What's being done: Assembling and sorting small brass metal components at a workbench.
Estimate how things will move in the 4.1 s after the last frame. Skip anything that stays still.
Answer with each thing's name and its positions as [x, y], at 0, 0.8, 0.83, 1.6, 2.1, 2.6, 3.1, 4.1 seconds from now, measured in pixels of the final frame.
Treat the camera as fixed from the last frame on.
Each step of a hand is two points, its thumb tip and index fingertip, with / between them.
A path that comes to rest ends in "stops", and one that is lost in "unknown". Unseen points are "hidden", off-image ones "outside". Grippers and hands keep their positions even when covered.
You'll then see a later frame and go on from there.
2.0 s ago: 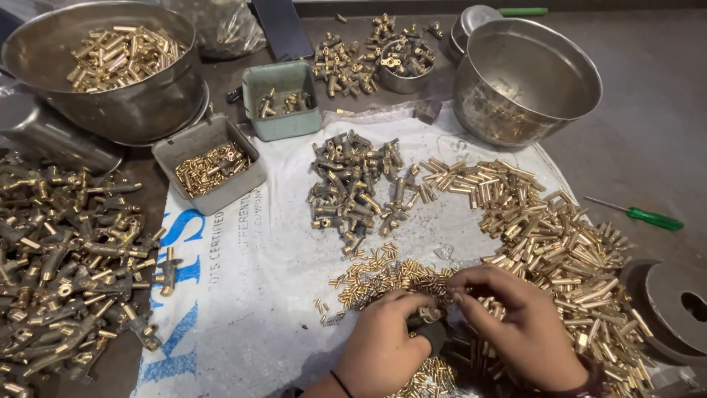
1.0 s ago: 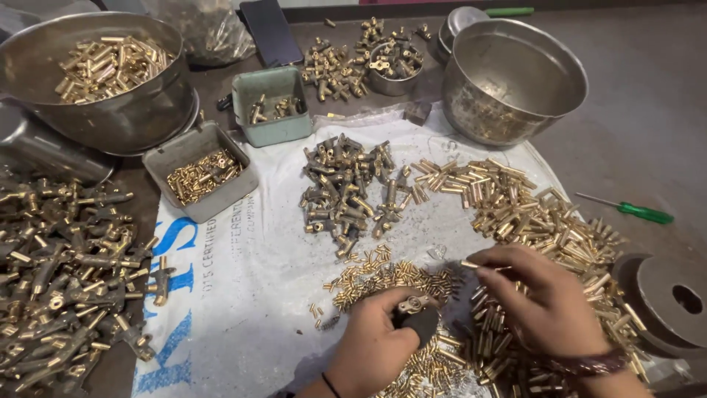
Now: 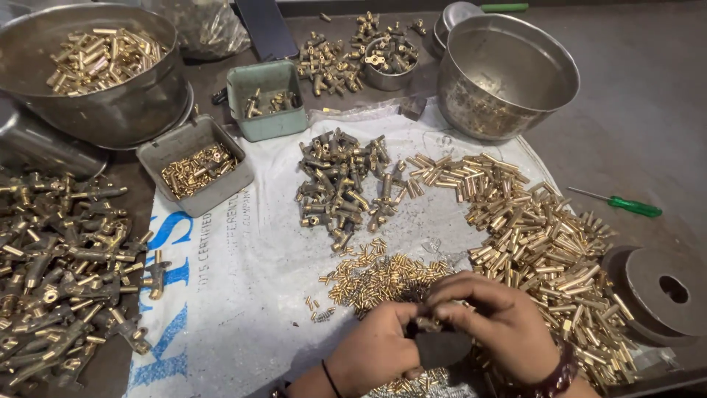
handful of dark brass valve fittings: [426, 323] [391, 310] [390, 310] [419, 339] [399, 307] [418, 363] [412, 321] [407, 316]
left hand: [437, 344]/[442, 343] [388, 274]/[407, 305] [387, 274]/[406, 303] [424, 312]/[439, 331] [398, 281]/[413, 277] [431, 378]/[443, 365] [434, 335]/[440, 314] [427, 331]/[429, 325]
right hand: [449, 309]/[439, 303] [431, 266]/[426, 253] [430, 271]/[426, 258] [380, 232]/[381, 206] [460, 229]/[457, 217] [392, 270]/[392, 261] [435, 322]/[431, 305] [480, 243]/[480, 240]

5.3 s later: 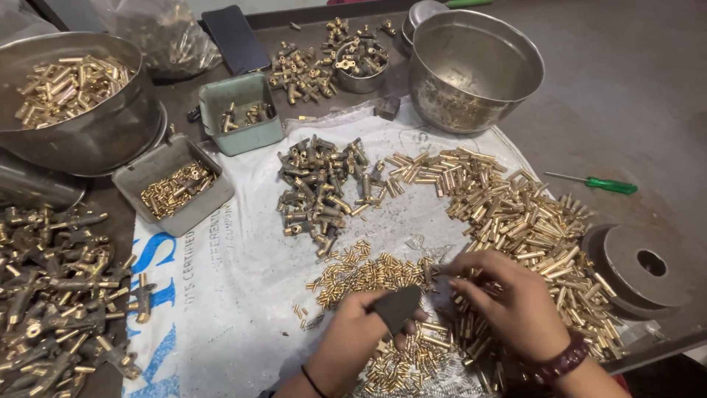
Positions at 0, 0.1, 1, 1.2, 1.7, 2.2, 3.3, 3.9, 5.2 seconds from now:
handful of dark brass valve fittings: [404, 325] [388, 319] [392, 316] [384, 315] [385, 319] [389, 332] [311, 271] hidden hidden
left hand: [407, 304]/[420, 319] [393, 292]/[410, 305] [388, 278]/[406, 296] [378, 267]/[401, 305] [386, 280]/[405, 308] [386, 287]/[401, 299] [301, 248]/[320, 248] [289, 270]/[279, 238] [375, 228]/[366, 210]
right hand: [454, 298]/[451, 275] [448, 308]/[444, 292] [446, 261]/[434, 248] [442, 265]/[428, 257] [439, 283]/[435, 266] [413, 322]/[414, 308] [503, 319]/[508, 308] [508, 306]/[509, 296] [515, 305]/[512, 289]

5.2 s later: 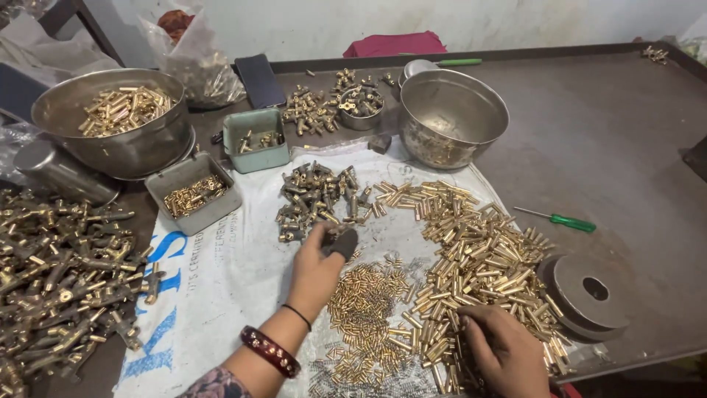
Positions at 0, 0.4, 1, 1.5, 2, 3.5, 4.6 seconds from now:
handful of dark brass valve fittings: [331, 234] [387, 264] [367, 307] [376, 311] [383, 325] [387, 330] [360, 313]
left hand: [351, 243]/[346, 227] [393, 288]/[394, 261] [375, 319]/[376, 301] [373, 328]/[383, 302] [381, 340]/[392, 322] [389, 354]/[396, 345] [357, 279]/[375, 308]
right hand: [468, 322]/[467, 308] [446, 279]/[438, 263] [453, 235]/[451, 226] [437, 263]/[439, 260] [398, 323]/[402, 309] [399, 325]/[407, 318] [379, 240]/[382, 238]

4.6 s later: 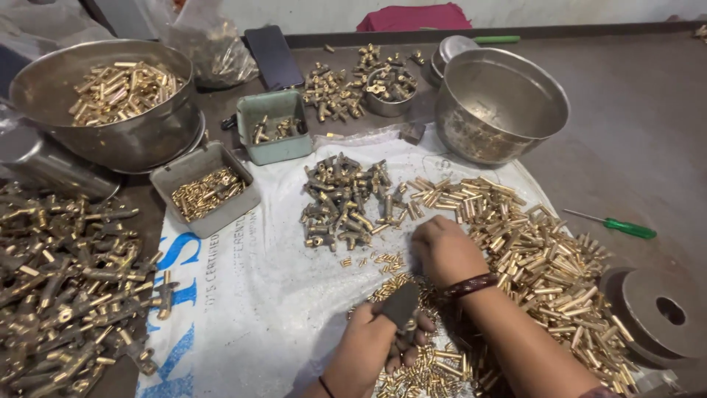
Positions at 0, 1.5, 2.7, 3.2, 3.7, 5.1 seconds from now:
handful of dark brass valve fittings: [404, 335] [440, 344] [404, 309] [411, 320] [421, 323] [410, 328]
left hand: [400, 295]/[422, 329] [427, 329]/[439, 337] [410, 326]/[411, 297] [414, 335]/[424, 309] [430, 348]/[438, 332] [432, 348]/[440, 335]
right hand: [414, 244]/[417, 241] [361, 176]/[365, 161] [427, 273]/[424, 262] [466, 338]/[464, 323] [474, 338]/[464, 311] [460, 335]/[446, 324]

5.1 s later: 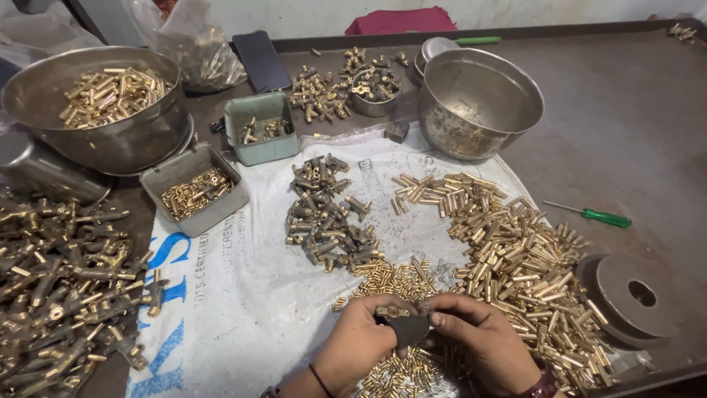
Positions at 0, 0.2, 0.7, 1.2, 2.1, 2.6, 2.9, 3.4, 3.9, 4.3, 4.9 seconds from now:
handful of dark brass valve fittings: [392, 313] [393, 313] [408, 330] [411, 324] [408, 350] [398, 337] [390, 328] [387, 334] [392, 339] [397, 330] [374, 296]
left hand: [413, 330]/[421, 318] [411, 329]/[418, 318] [415, 342]/[418, 320] [415, 339]/[423, 319] [424, 337]/[425, 345] [406, 308]/[419, 331] [395, 291]/[409, 325] [384, 284]/[402, 315] [394, 295]/[413, 310] [396, 302]/[410, 323] [368, 281]/[377, 270]
right hand: [441, 318]/[428, 308] [444, 306]/[436, 304] [418, 328]/[427, 323] [424, 277]/[428, 262] [431, 331]/[423, 311] [430, 266]/[431, 258] [443, 254]/[444, 247] [411, 319]/[410, 306] [417, 313]/[418, 305] [375, 260]/[377, 247] [405, 283]/[404, 272]

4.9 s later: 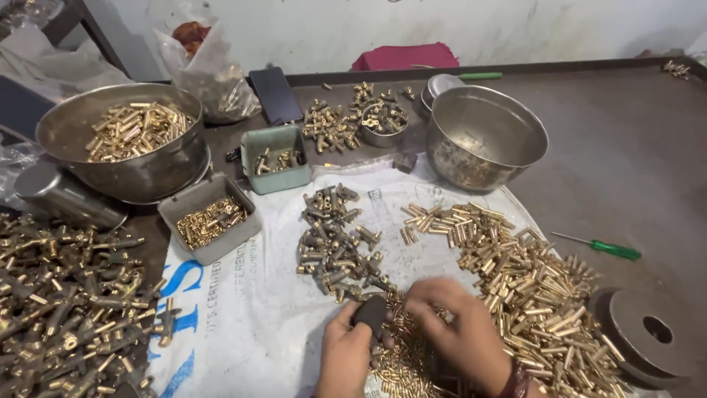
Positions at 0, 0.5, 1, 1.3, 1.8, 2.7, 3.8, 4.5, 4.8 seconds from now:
handful of dark brass valve fittings: [381, 324] [392, 329] [407, 350] [422, 364] [423, 381] [407, 347] [392, 348] [391, 352] [391, 354]
left hand: [375, 309]/[384, 297] [407, 336]/[408, 319] [419, 363]/[423, 334] [436, 381]/[445, 364] outside/[438, 381] [425, 367]/[431, 349] [388, 323]/[408, 335] [389, 306]/[406, 330] [389, 314]/[406, 333]
right hand: [414, 312]/[412, 300] [481, 275]/[476, 265] [431, 350]/[436, 333] [426, 299]/[419, 283] [395, 304]/[390, 285] [451, 358]/[441, 344] [421, 301]/[418, 292] [415, 290]/[423, 288] [439, 304]/[443, 297]

